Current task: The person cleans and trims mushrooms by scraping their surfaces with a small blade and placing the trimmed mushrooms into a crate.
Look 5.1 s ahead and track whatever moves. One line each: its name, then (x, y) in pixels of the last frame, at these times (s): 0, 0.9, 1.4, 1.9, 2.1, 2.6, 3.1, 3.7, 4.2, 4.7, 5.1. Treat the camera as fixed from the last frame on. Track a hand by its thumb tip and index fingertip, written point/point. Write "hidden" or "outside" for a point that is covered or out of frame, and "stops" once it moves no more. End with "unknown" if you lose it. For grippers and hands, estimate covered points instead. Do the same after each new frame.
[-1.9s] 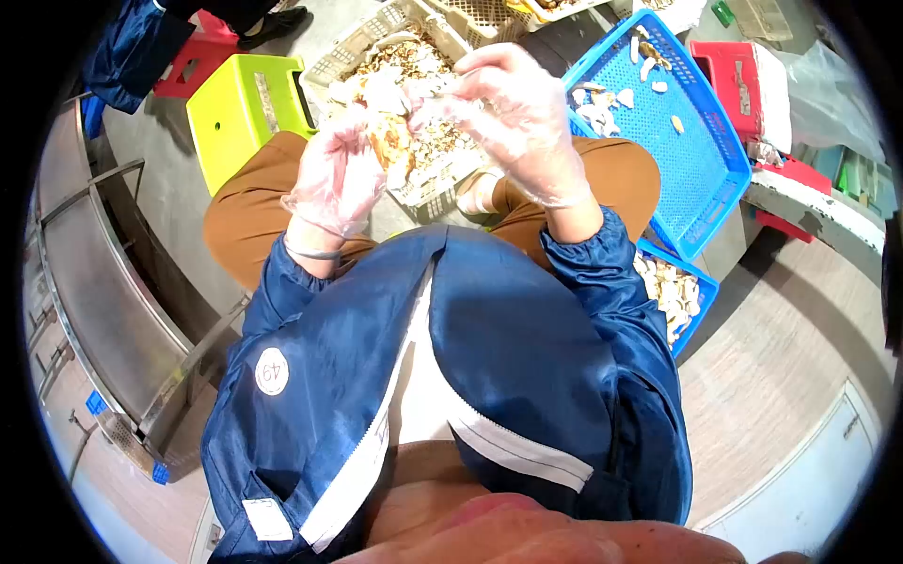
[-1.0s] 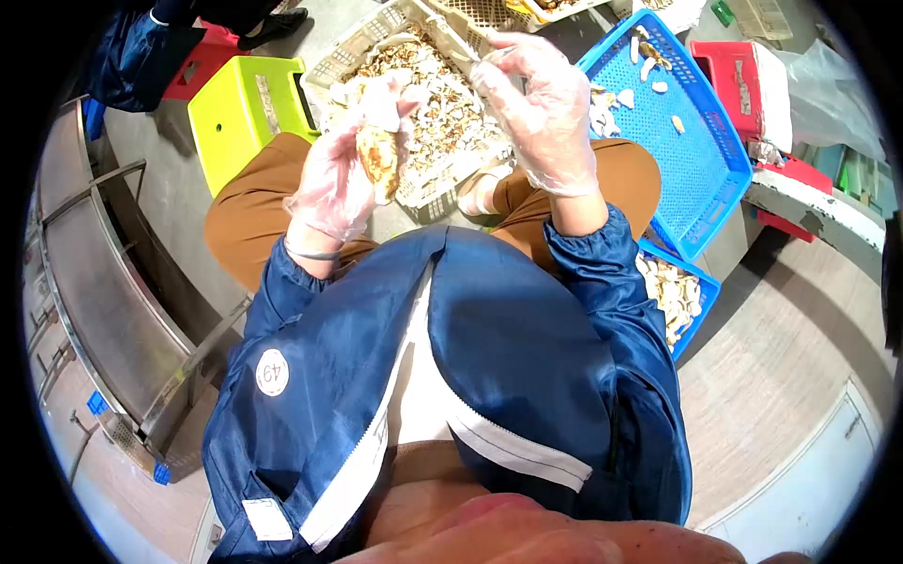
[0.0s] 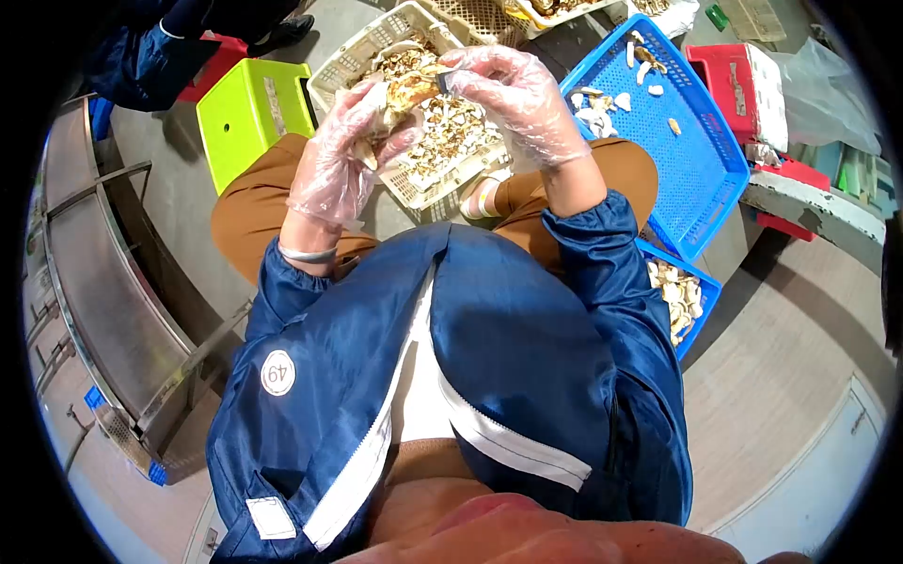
small metal blade: (443, 82) (424, 102) (423, 102) (466, 61) (491, 70) (412, 113) (411, 118) (425, 99) (428, 107) (412, 107) (414, 106)
left hand: (359, 106)/(380, 87) (389, 107)/(393, 80) (400, 116)/(388, 75) (385, 113)/(388, 82) (362, 111)/(382, 88) (380, 103)/(404, 80) (383, 106)/(408, 84) (396, 112)/(409, 87) (366, 113)/(401, 102) (379, 110)/(406, 101) (383, 112)/(405, 94)
right hand: (453, 82)/(453, 79) (433, 113)/(440, 106) (434, 109)/(439, 103) (479, 66)/(480, 59) (491, 74)/(494, 71) (421, 119)/(429, 113) (423, 120)/(430, 112) (437, 103)/(438, 99) (439, 110)/(448, 102) (422, 115)/(424, 111) (425, 113)/(426, 111)

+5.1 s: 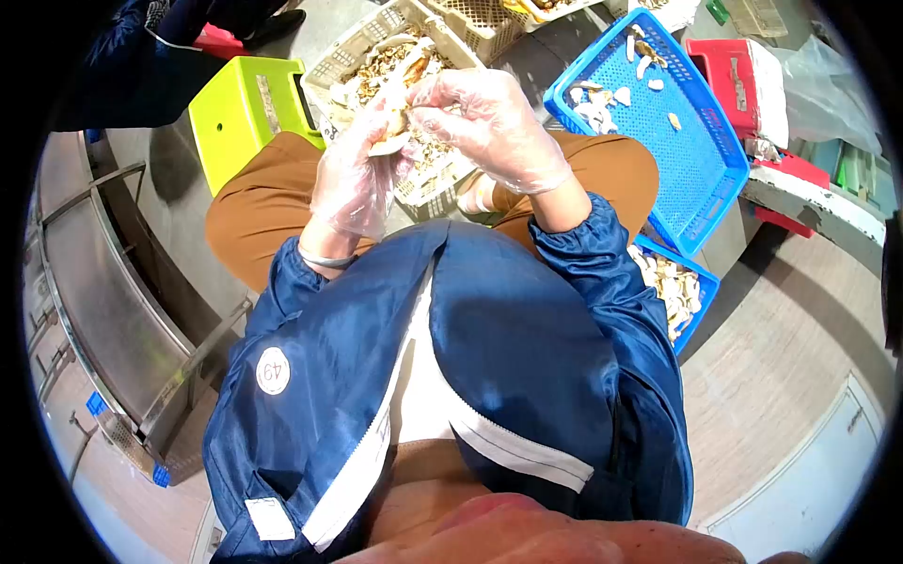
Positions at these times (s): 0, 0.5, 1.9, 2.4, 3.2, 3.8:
large white and brown mushroom: (395, 100) (395, 102) (406, 103) (411, 109) (427, 127) (420, 127)
small metal blade: (411, 109) (515, 37) (418, 114) (517, 38) (445, 134) (438, 118)
left hand: (378, 115)/(401, 93) (373, 115)/(399, 89) (384, 113)/(395, 87) (375, 117)/(408, 86) (413, 131)/(430, 105) (386, 113)/(422, 111)
right hand: (422, 116)/(422, 113) (515, 53)/(515, 50) (428, 124)/(432, 116) (517, 50)/(523, 42) (458, 136)/(457, 120) (451, 131)/(446, 116)

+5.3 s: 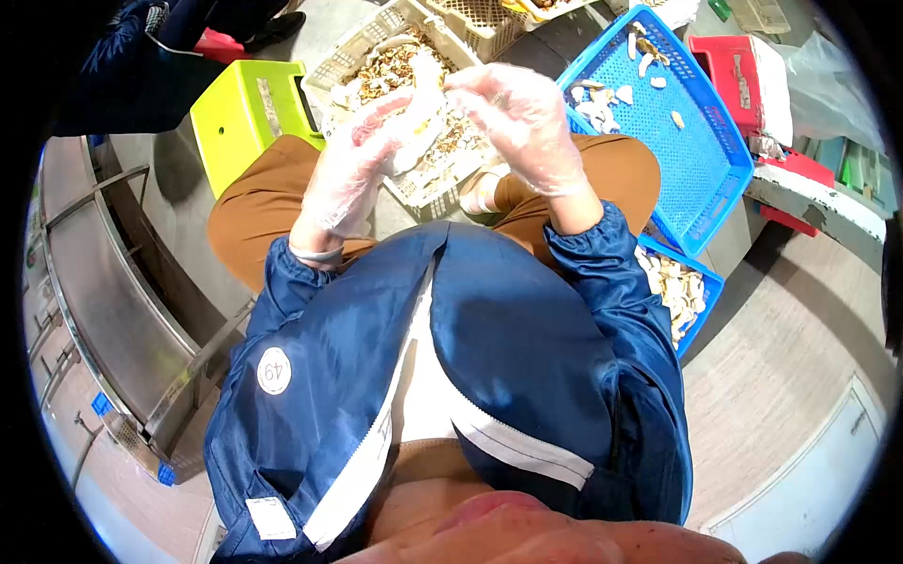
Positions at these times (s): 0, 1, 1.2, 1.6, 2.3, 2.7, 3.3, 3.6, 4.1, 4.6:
large white and brown mushroom: (420, 113) (377, 116) (387, 114) (400, 106) (399, 109) (380, 111) (390, 102) stops
small metal blade: (447, 89) (444, 74) (410, 106) (415, 116) (419, 98) (419, 88) (399, 101) (428, 63) (404, 98) (409, 95)
left hand: (401, 130)/(414, 102) (353, 133)/(394, 107) (359, 127)/(396, 101) (404, 144)/(403, 99) (408, 139)/(411, 102) (345, 113)/(386, 99) (372, 123)/(389, 89) (367, 118)/(392, 93) (355, 113)/(385, 91) (357, 116)/(388, 93)
right hand: (460, 99)/(458, 89) (456, 83)/(458, 79) (426, 118)/(423, 108) (431, 121)/(425, 110) (432, 103)/(433, 94) (435, 97)/(438, 89) (409, 115)/(412, 103) (446, 74)/(441, 65) (415, 112)/(414, 102) (420, 106)/(418, 99)

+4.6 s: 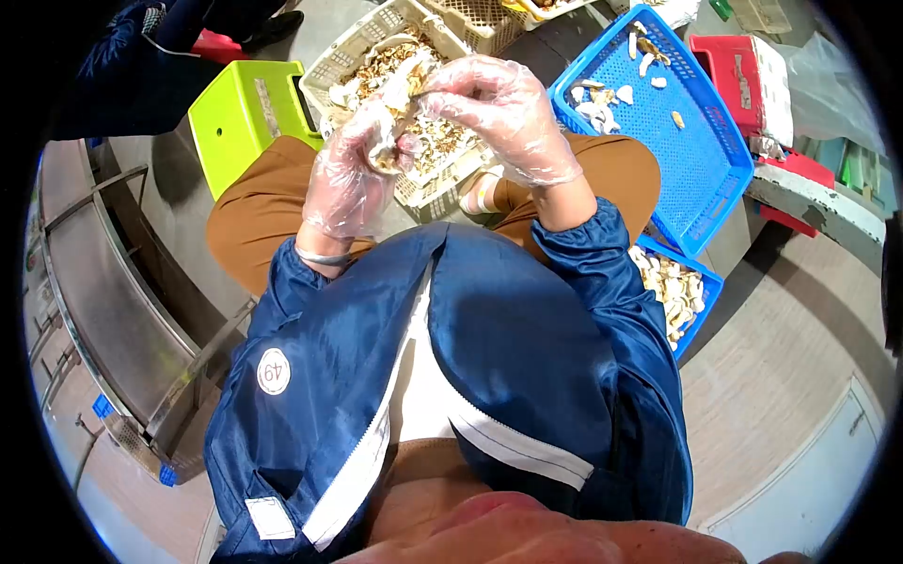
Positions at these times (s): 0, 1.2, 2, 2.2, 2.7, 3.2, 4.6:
large white and brown mushroom: (397, 107) (403, 112) (383, 126) (384, 123) (390, 126) (389, 122) (354, 98)
small metal blade: (419, 94) (431, 94) (408, 108) (400, 114) (433, 75) (413, 107) (391, 102)
left hand: (365, 115)/(396, 92) (367, 117)/(399, 94) (346, 137)/(383, 105) (352, 138)/(384, 102) (350, 132)/(388, 106) (344, 141)/(385, 105) (372, 122)/(350, 52)
right hand: (431, 105)/(428, 98) (441, 108)/(441, 97) (421, 122)/(414, 118) (414, 123)/(410, 118) (451, 85)/(449, 74) (426, 119)/(428, 105) (413, 92)/(406, 97)

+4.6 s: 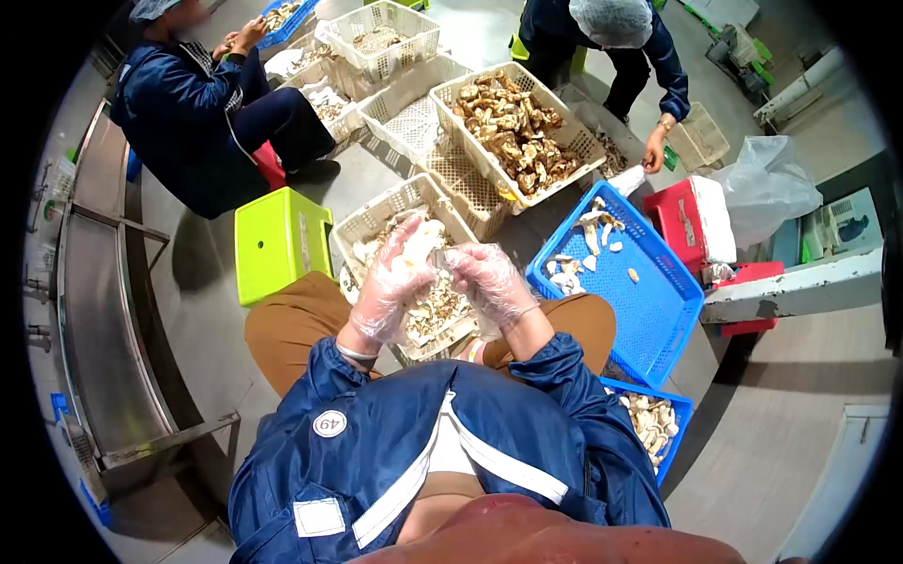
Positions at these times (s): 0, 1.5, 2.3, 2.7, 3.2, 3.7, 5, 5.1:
large white and brown mushroom: (420, 251) (425, 267) (424, 273) (423, 273) (424, 275) (420, 272) (425, 286) (426, 285)
small metal blade: (440, 259) (426, 282) (434, 277) (437, 272) (439, 271) (466, 238) (432, 273) (435, 270)
left hand: (433, 268)/(419, 220) (426, 307)/(423, 248) (424, 300)/(422, 250) (425, 301)/(420, 250) (424, 307)/(423, 255) (416, 308)/(417, 260) (417, 281)/(429, 261) (421, 282)/(430, 260)
right hand: (456, 255)/(449, 258) (436, 286)/(433, 275) (440, 285)/(437, 279) (446, 274)/(444, 268) (447, 275)/(447, 268) (469, 250)/(469, 244) (440, 278)/(442, 269) (442, 274)/(442, 266)

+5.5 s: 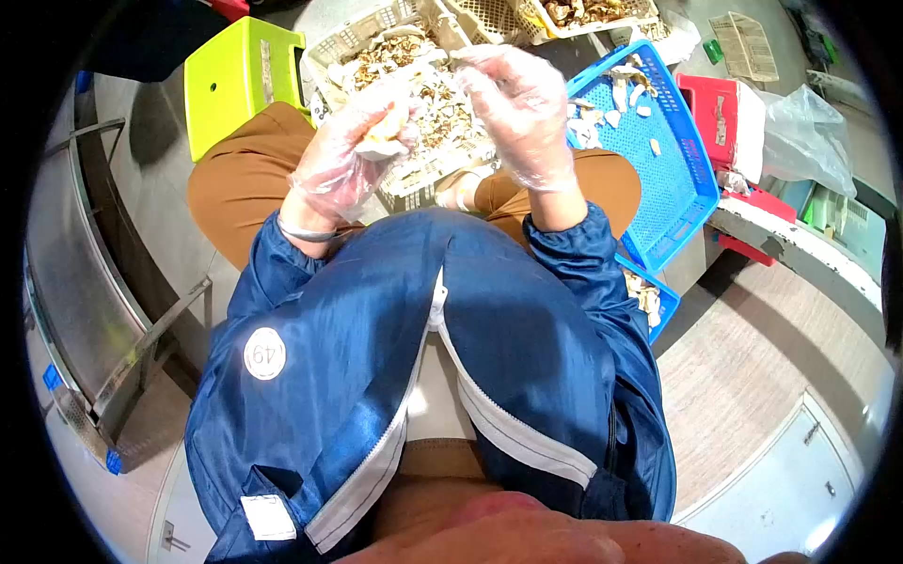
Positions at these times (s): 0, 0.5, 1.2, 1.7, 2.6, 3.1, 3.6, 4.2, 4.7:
large white and brown mushroom: (392, 113) (400, 73) (423, 70) (427, 73) (414, 66) (439, 75) (555, 104) (630, 121) (630, 121)
small metal blade: (459, 65) (426, 107) (426, 91) (430, 88) (494, 58) (480, 63) (551, 58) (554, 68) (569, 86)
left hand: (379, 102)/(410, 86) (385, 92)/(389, 48) (419, 120)/(416, 63) (416, 122)/(417, 66) (420, 121)/(402, 48) (423, 120)/(416, 62) (539, 105)/(548, 91) (550, 37)/(555, 53) (495, 64)/(499, 60)
right hand: (464, 75)/(462, 65) (431, 118)/(438, 114) (437, 105)/(444, 101) (441, 97)/(445, 95) (489, 72)/(486, 65) (491, 77)/(490, 76) (553, 66)/(546, 68) (558, 69)/(548, 71) (585, 81)/(576, 90)

